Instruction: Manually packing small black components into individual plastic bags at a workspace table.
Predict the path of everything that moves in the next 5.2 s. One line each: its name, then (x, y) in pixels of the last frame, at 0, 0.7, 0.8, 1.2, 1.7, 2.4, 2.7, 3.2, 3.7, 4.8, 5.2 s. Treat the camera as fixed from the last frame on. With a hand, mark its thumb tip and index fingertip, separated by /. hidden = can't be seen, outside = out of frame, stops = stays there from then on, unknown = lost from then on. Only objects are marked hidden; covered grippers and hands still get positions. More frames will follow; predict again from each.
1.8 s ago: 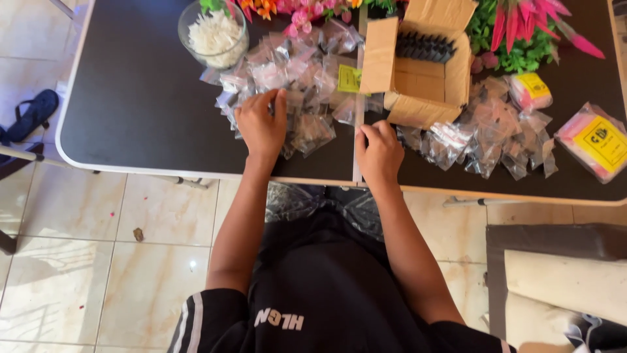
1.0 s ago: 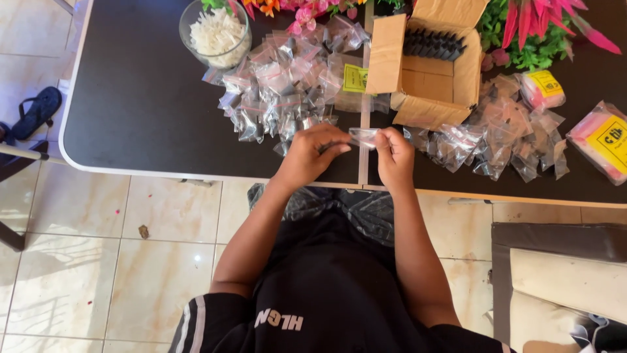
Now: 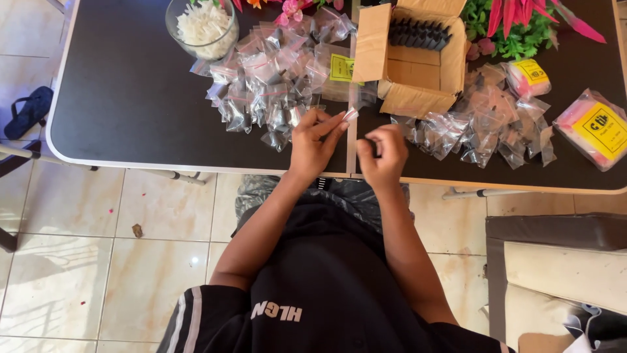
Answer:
small clear zip bag: (349, 117) (355, 123) (351, 122) (347, 118) (345, 115) (348, 120) (350, 129) (351, 135) (358, 126) (350, 134) (349, 139)
left hand: (346, 126)/(344, 115) (347, 134)/(347, 126) (347, 134)/(347, 123) (349, 133)/(351, 126) (344, 131)/(347, 124) (348, 136)/(350, 135) (345, 133)/(347, 132) (346, 133)/(345, 137) (354, 141)/(352, 139) (336, 124)/(333, 113) (362, 151)/(351, 117)
right hand: (362, 133)/(370, 135) (351, 131)/(350, 130) (349, 131)/(348, 130) (352, 130)/(349, 129) (349, 136)/(347, 129) (353, 130)/(353, 129) (355, 130)/(353, 130) (353, 134)/(355, 135) (365, 138)/(363, 134) (363, 130)/(371, 130) (359, 137)/(360, 131)

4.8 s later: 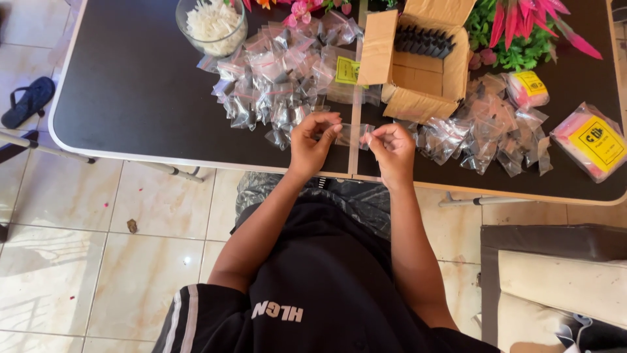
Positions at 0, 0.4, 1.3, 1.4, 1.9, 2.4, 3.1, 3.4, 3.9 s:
small clear zip bag: (354, 135) (353, 140) (350, 139) (348, 139) (348, 136) (352, 146) (354, 151) (352, 149) (355, 137)
small black component: hidden hidden hidden hidden (402, 51) (371, 141) (356, 152) (353, 150) (349, 147)
left hand: (340, 125)/(338, 114) (365, 152)/(357, 118) (367, 149)/(356, 124) (367, 149)/(355, 124) (363, 149)/(351, 116) (365, 158)/(359, 127) (366, 161)/(362, 135) (365, 157)/(362, 134) (364, 165)/(361, 121)
right hand: (367, 132)/(375, 132) (363, 138)/(363, 133) (418, 55)/(416, 44) (415, 43)/(415, 30) (414, 50)/(417, 56) (388, 133)/(385, 136) (371, 144)/(369, 141) (367, 145)/(366, 144) (363, 141)/(362, 137)

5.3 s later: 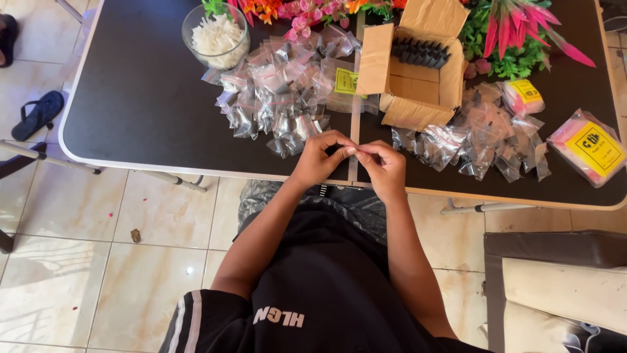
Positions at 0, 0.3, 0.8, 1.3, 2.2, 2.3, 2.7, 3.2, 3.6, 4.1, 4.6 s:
small clear zip bag: (355, 151) (356, 153) (358, 153) (357, 153) (357, 153) (358, 154) (357, 154) (355, 153) (357, 155) (353, 155) (311, 122)
small black component: hidden hidden (357, 156) (357, 157) (356, 157) (356, 157) (355, 157) (355, 157) (356, 157) (351, 158) (311, 126)
left hand: (357, 149)/(357, 146) (357, 149)/(357, 146) (356, 148)/(355, 145) (360, 155)/(360, 146) (357, 150)/(359, 148) (356, 150)/(358, 147) (355, 147)/(355, 144) (355, 150)/(356, 147) (354, 149)/(354, 145) (351, 148)/(351, 143) (310, 108)/(310, 110)
right hand: (354, 150)/(356, 147) (360, 148)/(360, 146) (366, 145)/(365, 146) (362, 146)/(361, 146) stops

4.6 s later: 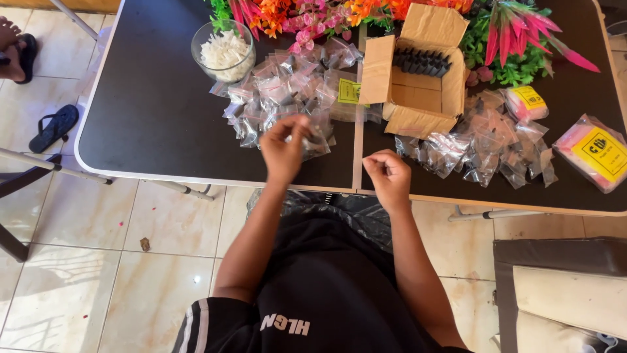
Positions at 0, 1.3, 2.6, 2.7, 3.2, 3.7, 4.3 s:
small clear zip bag: hidden (345, 116) (340, 166) (336, 160) (348, 158) (348, 163) (346, 147)
left hand: (312, 119)/(312, 121) (306, 131)/(303, 124) (343, 153)/(340, 138) (336, 148)/(332, 136) (359, 173)/(347, 164) (348, 165)/(346, 170) (344, 158)/(341, 160)
right hand: (364, 158)/(365, 160) (342, 127)/(344, 126) (347, 160)/(346, 154) (343, 164)/(346, 153) (352, 155)/(355, 160) (347, 159)/(351, 167) (346, 164)/(353, 167)

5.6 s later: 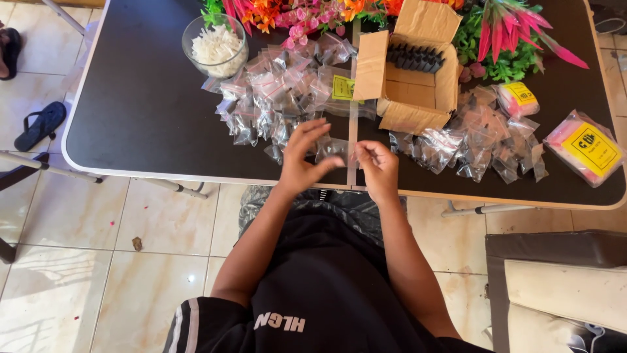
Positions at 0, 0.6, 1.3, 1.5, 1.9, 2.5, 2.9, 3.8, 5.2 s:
small black component: hidden hidden hidden hidden (403, 55) (382, 116) (344, 160) (336, 161) (336, 169)
left hand: (343, 158)/(330, 125) (352, 173)/(346, 143) (351, 164)/(342, 143) (352, 166)/(342, 141) (352, 166)/(340, 143) (352, 166)/(341, 141) (351, 169)/(343, 144) (346, 171)/(345, 146) (340, 153)/(339, 151)
right hand: (358, 146)/(355, 144) (350, 153)/(355, 152) (344, 157)/(348, 154) (392, 102)/(393, 103) (406, 55)/(407, 45) (396, 114)/(397, 119) (354, 153)/(356, 157) (345, 163)/(352, 148) (350, 156)/(349, 156)

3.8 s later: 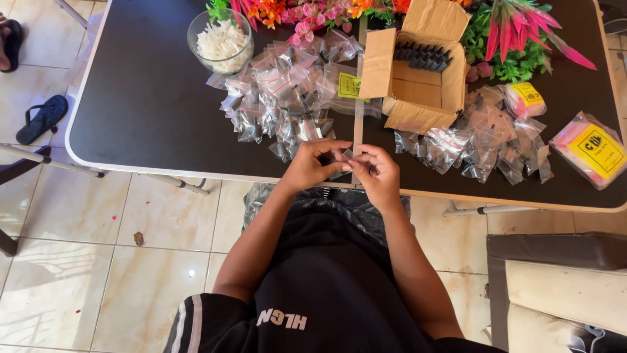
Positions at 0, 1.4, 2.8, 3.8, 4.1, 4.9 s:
small clear zip bag: (342, 160) (343, 162) (326, 122) hidden hidden hidden
small black component: (341, 160) (341, 167) (326, 130) hidden hidden hidden
left hand: (351, 170)/(351, 145) (345, 152)/(345, 149) (321, 114)/(320, 114) (349, 152)/(346, 146) (351, 156)/(345, 149) (350, 158)/(343, 149)
right hand: (350, 162)/(357, 146) (356, 155)/(355, 155) (361, 155)/(361, 154) (370, 154)/(371, 152) (512, 110)/(519, 109) (526, 95)/(529, 89)

